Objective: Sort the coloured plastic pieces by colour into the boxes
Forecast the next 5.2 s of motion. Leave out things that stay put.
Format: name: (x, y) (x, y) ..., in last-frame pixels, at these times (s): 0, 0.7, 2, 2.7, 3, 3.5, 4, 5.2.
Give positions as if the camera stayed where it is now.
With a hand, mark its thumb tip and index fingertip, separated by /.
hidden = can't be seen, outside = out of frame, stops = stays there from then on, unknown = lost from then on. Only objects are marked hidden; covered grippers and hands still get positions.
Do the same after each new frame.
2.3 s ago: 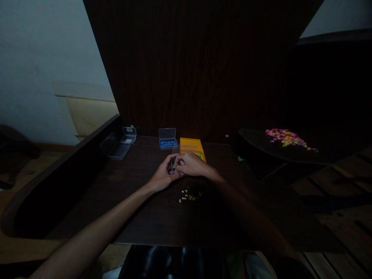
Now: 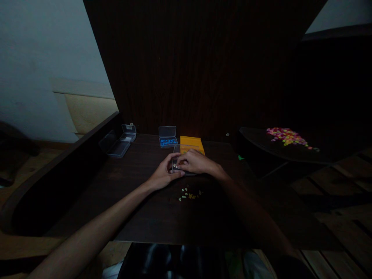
small white plastic piece: (183, 190) (183, 190) (183, 190) (183, 190) (183, 190) (183, 190) (183, 190) (183, 169)
left hand: (185, 174)/(181, 156) (185, 174)/(181, 156) (185, 174)/(182, 156) (185, 175)/(182, 156) (185, 174)/(181, 156) (183, 172)/(179, 154) (180, 168)/(176, 151) (181, 169)/(177, 152)
right hand: (179, 167)/(176, 168) (181, 168)/(177, 168) (176, 166)/(173, 167) (177, 165)/(173, 165) (177, 165)/(173, 164) (184, 162)/(177, 161) (189, 188)/(182, 191) (186, 171)/(184, 171)

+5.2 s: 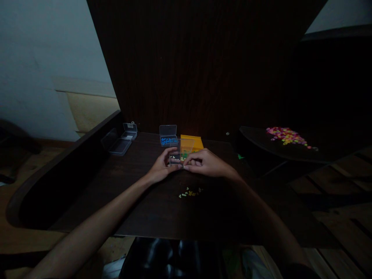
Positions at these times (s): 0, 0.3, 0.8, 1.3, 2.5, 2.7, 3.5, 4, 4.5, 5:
small white plastic piece: (187, 192) (187, 192) (187, 192) (187, 192) (188, 176) (180, 160) hidden hidden hidden hidden
right hand: (186, 169)/(185, 169) (180, 160)/(179, 159) (180, 159)/(179, 159) (188, 177)/(187, 177) (188, 174)/(188, 176) (183, 163)/(182, 162) (174, 164)/(171, 165) (179, 160)/(174, 158) (179, 163)/(172, 159) (190, 195)/(186, 194)

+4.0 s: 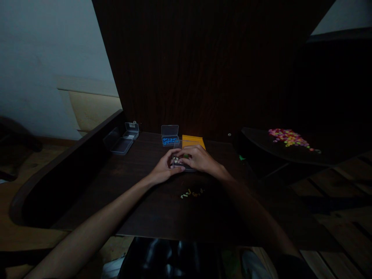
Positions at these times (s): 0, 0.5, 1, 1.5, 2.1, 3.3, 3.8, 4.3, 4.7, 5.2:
small white plastic piece: (189, 190) (189, 190) hidden hidden (188, 191) (185, 160) hidden hidden hidden hidden
small white plastic piece: (185, 195) (185, 195) (185, 195) (185, 195) (185, 195) (185, 195) (185, 195) (185, 194) (186, 171) hidden
right hand: (181, 160)/(176, 159) (181, 163)/(174, 159) (192, 195)/(188, 194) (189, 194)/(189, 196) (191, 194)/(190, 196) (188, 164)/(186, 163) (187, 197)/(188, 198) (188, 194)/(189, 195) (187, 173)/(188, 173) (184, 165)/(182, 166)

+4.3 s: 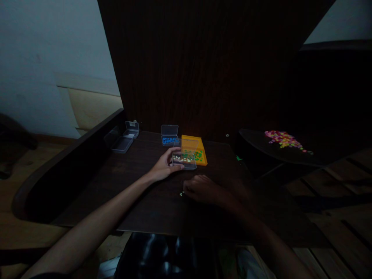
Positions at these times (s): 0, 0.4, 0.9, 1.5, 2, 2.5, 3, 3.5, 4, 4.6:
small white plastic piece: (184, 192) (185, 169) hidden hidden hidden hidden hidden hidden hidden hidden
small white plastic piece: (181, 194) (181, 194) (181, 194) (181, 194) (181, 196) (182, 185) (178, 163) hidden hidden hidden
right hand: (187, 191)/(187, 193) (187, 171)/(188, 171) (184, 164)/(181, 165) (187, 162)/(185, 162) (183, 198)/(182, 197) (183, 187)/(182, 188) (179, 165)/(175, 166) unknown

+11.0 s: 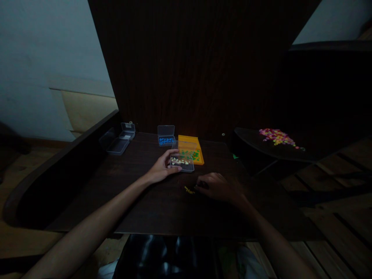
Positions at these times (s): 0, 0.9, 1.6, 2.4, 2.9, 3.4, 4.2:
clear plastic box with white pieces: (181, 161) (182, 162) (182, 162) (180, 159) (151, 139) (162, 151) (164, 151)
small white plastic piece: (196, 185) (197, 185) (198, 178) (193, 159) hidden hidden hidden
left hand: (181, 169)/(180, 152) (181, 169)/(179, 152) (181, 170)/(180, 153) (179, 170)/(177, 149) (156, 147)/(146, 134) (161, 159)/(154, 147) (140, 152)/(131, 141)
right hand: (198, 188)/(199, 188) (200, 189)/(198, 186) (200, 179)/(198, 179) (194, 161)/(192, 161) (210, 163)/(209, 164) (210, 165)/(207, 166) (210, 166)/(207, 166)

